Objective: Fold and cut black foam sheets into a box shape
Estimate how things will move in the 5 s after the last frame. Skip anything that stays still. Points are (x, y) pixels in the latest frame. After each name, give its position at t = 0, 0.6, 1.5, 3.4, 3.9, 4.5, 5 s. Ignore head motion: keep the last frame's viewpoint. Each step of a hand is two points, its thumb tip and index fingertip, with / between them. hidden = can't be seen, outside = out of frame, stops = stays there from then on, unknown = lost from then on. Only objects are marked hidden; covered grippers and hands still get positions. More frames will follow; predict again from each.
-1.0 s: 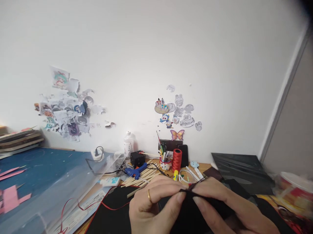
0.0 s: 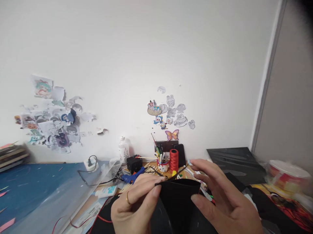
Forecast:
black foam sheet tube: (179, 205) (177, 202) (157, 193) (174, 197) (194, 212) (187, 202) (186, 196)
left hand: (160, 187)/(157, 185) (156, 175)/(155, 174) (143, 168)/(149, 163) (171, 183)/(169, 183) unknown
right hand: (193, 192)/(194, 166) (189, 193)/(181, 179) (168, 204)/(165, 176) unknown

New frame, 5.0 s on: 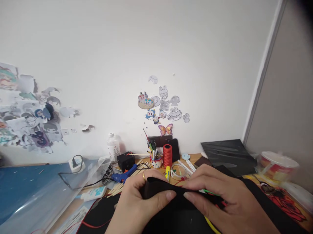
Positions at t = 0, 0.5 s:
black foam sheet tube: (177, 207) (165, 184)
left hand: (175, 190)/(170, 192) (157, 194)/(161, 176)

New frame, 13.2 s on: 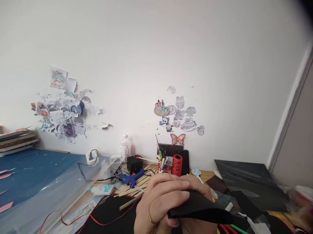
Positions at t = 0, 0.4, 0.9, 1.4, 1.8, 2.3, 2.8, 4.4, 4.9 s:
black foam sheet tube: (197, 205) (184, 198) (192, 205) (194, 208) (194, 216) (192, 215) (192, 217) (189, 217) (192, 228)
left hand: (176, 214)/(189, 194) (169, 210)/(179, 189) (188, 219)/(197, 202) (191, 209)/(200, 203) (190, 208)/(198, 204) (186, 200)/(196, 194) (188, 199)/(186, 202) (157, 210)/(149, 154) (192, 200)/(179, 176)
right hand: (173, 194)/(174, 189) (230, 184)/(203, 179) (208, 212)/(197, 213) (212, 205)/(207, 216) (209, 208)/(213, 222) (213, 205)/(210, 218) (223, 212)/(227, 233) unknown

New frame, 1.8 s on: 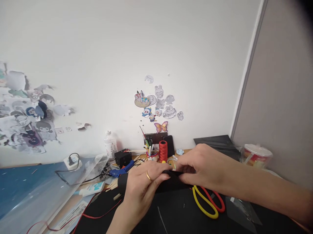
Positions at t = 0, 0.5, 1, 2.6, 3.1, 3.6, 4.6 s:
black foam sheet tube: (171, 179) (170, 180) (170, 181) (165, 180) (166, 186) (164, 187) (185, 180)
left hand: (167, 174)/(173, 170) (165, 170)/(172, 164) (166, 169)/(166, 173) (138, 182)/(130, 142) (165, 166)/(157, 153) (171, 162)/(162, 155) (195, 170)/(184, 159)
right hand: (183, 172)/(186, 180) (186, 168)/(184, 178) (192, 171)/(194, 183) unknown

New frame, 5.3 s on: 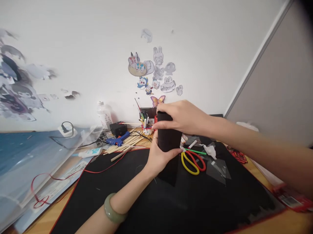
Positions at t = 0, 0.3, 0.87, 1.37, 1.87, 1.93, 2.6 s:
black foam sheet tube: (169, 139) (166, 135) (163, 141) (174, 136) (206, 127) (210, 135) (171, 150)
left hand: (182, 147)/(169, 133) (175, 156)/(170, 148) (177, 159)/(174, 151) (178, 166)/(176, 162) (175, 166)/(177, 160) (174, 168)/(176, 160) (160, 116)/(166, 78)
right hand: (152, 126)/(160, 117) (152, 118)/(160, 110) (141, 127)/(156, 113) (164, 111)/(173, 108) (181, 156)/(172, 137) (184, 163)/(173, 145) (162, 159)/(161, 152)

